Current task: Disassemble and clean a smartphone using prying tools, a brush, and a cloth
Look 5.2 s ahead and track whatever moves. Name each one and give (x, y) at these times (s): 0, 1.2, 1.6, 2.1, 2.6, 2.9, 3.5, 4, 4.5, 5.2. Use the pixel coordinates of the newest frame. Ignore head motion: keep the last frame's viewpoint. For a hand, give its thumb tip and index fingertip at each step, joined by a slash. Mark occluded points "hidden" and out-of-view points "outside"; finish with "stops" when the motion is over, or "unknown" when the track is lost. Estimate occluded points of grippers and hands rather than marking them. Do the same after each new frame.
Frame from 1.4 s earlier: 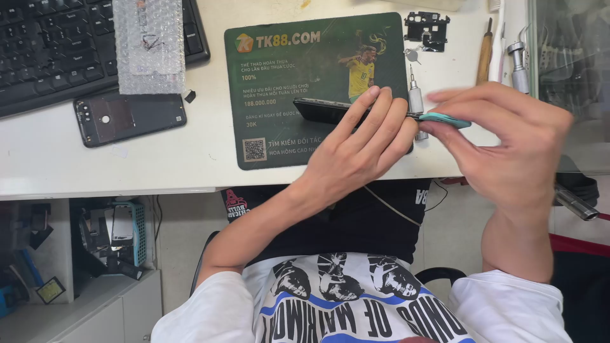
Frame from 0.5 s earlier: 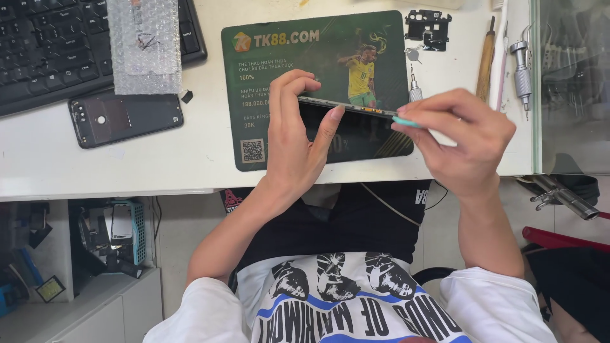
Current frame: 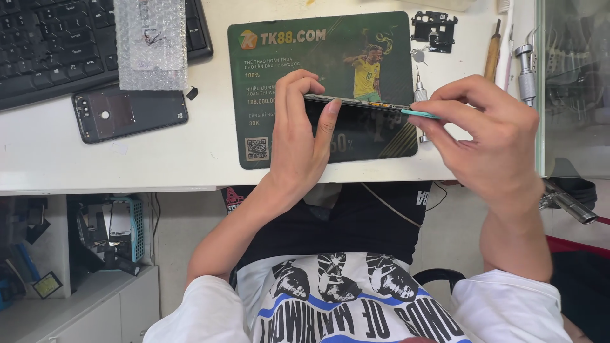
phone mid-frame: (358, 103) (356, 107) (346, 106) (329, 106) (305, 105) (360, 100) (378, 87) (361, 88) (329, 73) (251, 79)
phone display panel: (360, 121) (356, 120) (352, 118) (342, 122) (329, 121) (373, 107) (375, 102) (370, 90) (361, 55) (398, 85)
teal pry tool: (417, 113) (391, 108) (383, 104) (352, 106) (327, 101) (431, 62) (449, 91) (440, 89) stops
left hand: (330, 100)/(321, 93) (324, 101)/(322, 98) (311, 96)/(320, 98) (315, 98)/(325, 97) (302, 99)/(333, 79) (313, 97)/(335, 89) (316, 92)/(338, 86) (326, 125)/(330, 77) (342, 125)/(344, 30) (306, 127)/(277, 34)
right hand: (411, 109)/(415, 108) (392, 101)/(390, 100) (382, 97)/(386, 96) (352, 103)/(353, 98) (327, 93)/(328, 96) (411, 58)/(429, 51) (431, 86)/(440, 75) (400, 71)/(415, 45) (378, 62)/(383, 34) (463, 91)/(479, 84)

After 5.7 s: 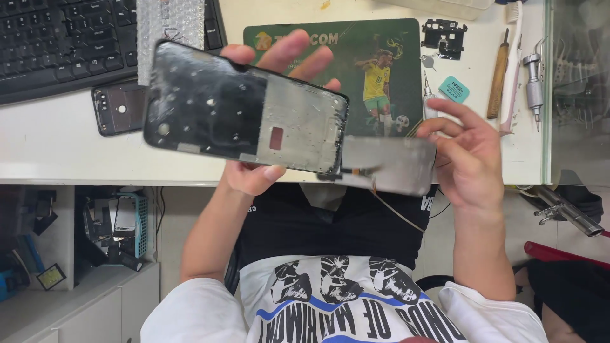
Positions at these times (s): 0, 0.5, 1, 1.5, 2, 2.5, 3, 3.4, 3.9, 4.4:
phone mid-frame: (248, 110) (293, 93) (297, 95) (331, 87) (313, 98) stops
phone display panel: (383, 165) (329, 240) (313, 252) (462, 185) (369, 111) (322, 124) (333, 138) (290, 150) hidden hidden
silver precision screwdriver: (429, 105) (429, 105) (429, 105) (429, 105) (429, 105) (429, 105) (429, 105) (429, 105) (439, 104) (463, 86)
left hand: (277, 166)/(250, 62) (320, 131)/(298, 55) (320, 135)/(302, 48) (316, 93)/(320, 122) (317, 129)/(296, 86) (350, 197)/(281, 93) (313, 187)/(292, 122) (266, 185)/(256, 124) (60, 57)/(39, 64) unknown
right hand: (430, 137)/(432, 104) (347, 219)/(345, 223) (329, 274)/(313, 232) (502, 203)/(420, 173) (406, 115)/(336, 95) (357, 118)/(305, 117) (359, 133)/(379, 143) (366, 121)/(357, 91) (432, 105)/(440, 94) (461, 88)/(471, 80)

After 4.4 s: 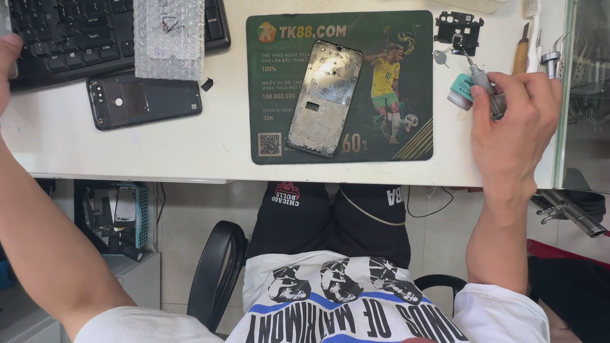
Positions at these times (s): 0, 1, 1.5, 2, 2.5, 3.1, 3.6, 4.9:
phone mid-frame: (324, 99) (401, 133) (394, 139) (384, 128) (372, 125) (365, 122) stops
silver precision screwdriver: (481, 84) (500, 91) (502, 93) (502, 91) (499, 88) stops
wooden-handled scraper: (520, 54) (520, 54) (520, 54) (520, 54) (520, 54) (520, 54) (557, 78) (458, 108)
right hand: (477, 86)/(489, 78) (500, 91)/(508, 84) (499, 92)/(506, 85) (499, 92)/(506, 84) (502, 92)/(512, 83) (523, 93)/(535, 86) (569, 100)/(572, 91) (439, 111)/(447, 111)

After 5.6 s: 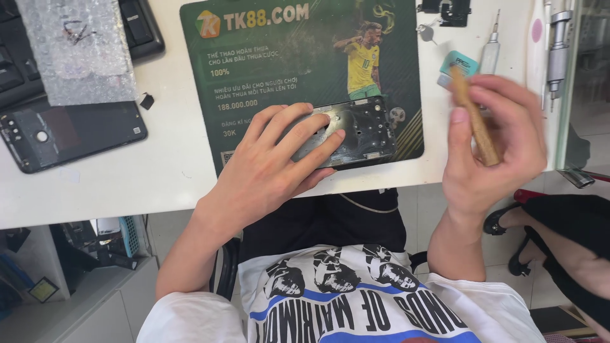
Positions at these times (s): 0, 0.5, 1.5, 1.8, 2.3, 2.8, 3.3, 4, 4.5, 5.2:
phone mid-frame: (338, 135) (342, 136) (337, 142) (337, 136) (331, 134) (322, 138) (322, 138) (324, 135) stops
wooden-handled scraper: (474, 114) (522, 71) (511, 70) stops
silver craft knife: hidden hidden (540, 119) (516, 137) (446, 145) (403, 175) (409, 175) (464, 123) (458, 124) (455, 127)
left hand: (335, 162)/(336, 135) (334, 161)/(338, 134) (333, 166)/(333, 142) (335, 163)/(334, 138) (339, 172)/(333, 132) (356, 188)/(351, 178) (354, 194)/(354, 186) (352, 164)/(337, 126) (353, 167)/(349, 130) (357, 167)/(349, 130)
right hand: (462, 105)/(471, 91) (501, 84)/(513, 54) (553, 101)/(541, 73) (497, 138)/(481, 112) (419, 152)/(413, 137) (382, 188)/(384, 171) (386, 181)/(389, 176) (426, 113)/(437, 110) (421, 114)/(422, 108) (414, 115)/(419, 110)

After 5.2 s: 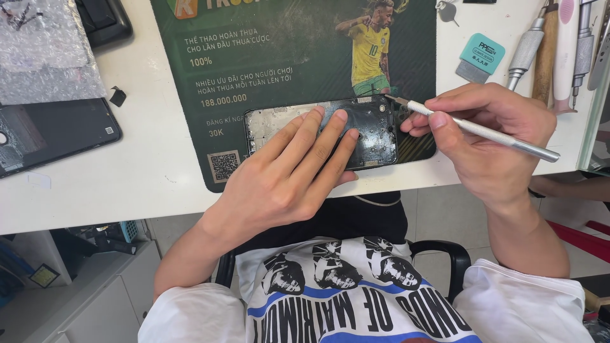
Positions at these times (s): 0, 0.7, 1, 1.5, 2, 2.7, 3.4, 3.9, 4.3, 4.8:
silver craft knife: (475, 128) (474, 121) (475, 118) (470, 122) (462, 120) (460, 115) (459, 120) (452, 120) (451, 120) (446, 123)
right hand: (427, 112)/(433, 106) (426, 110)/(429, 101) (428, 107)/(428, 99) (430, 110)/(427, 104) (420, 109)/(418, 101) (419, 103)/(415, 94) (420, 107)/(416, 98) (411, 111)/(410, 99) (411, 109)/(409, 98) (405, 112)/(406, 98)

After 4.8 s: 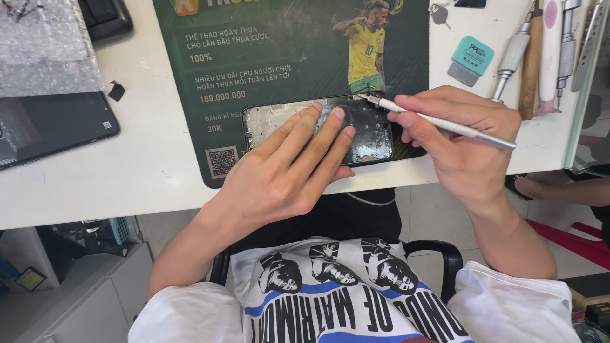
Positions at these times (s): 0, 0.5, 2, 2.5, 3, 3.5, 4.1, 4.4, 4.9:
silver craft knife: (439, 121) (480, 136) (454, 105) (452, 104) (452, 103) (444, 103) (456, 109) (479, 88) (479, 86)
right hand: (401, 110)/(401, 97) (447, 110)/(452, 95) (413, 104)/(408, 89) (409, 104)/(404, 90) (410, 104)/(405, 88) (405, 104)/(400, 90) (419, 99)/(413, 90) (480, 58)/(458, 68) (529, 58)/(544, 27)

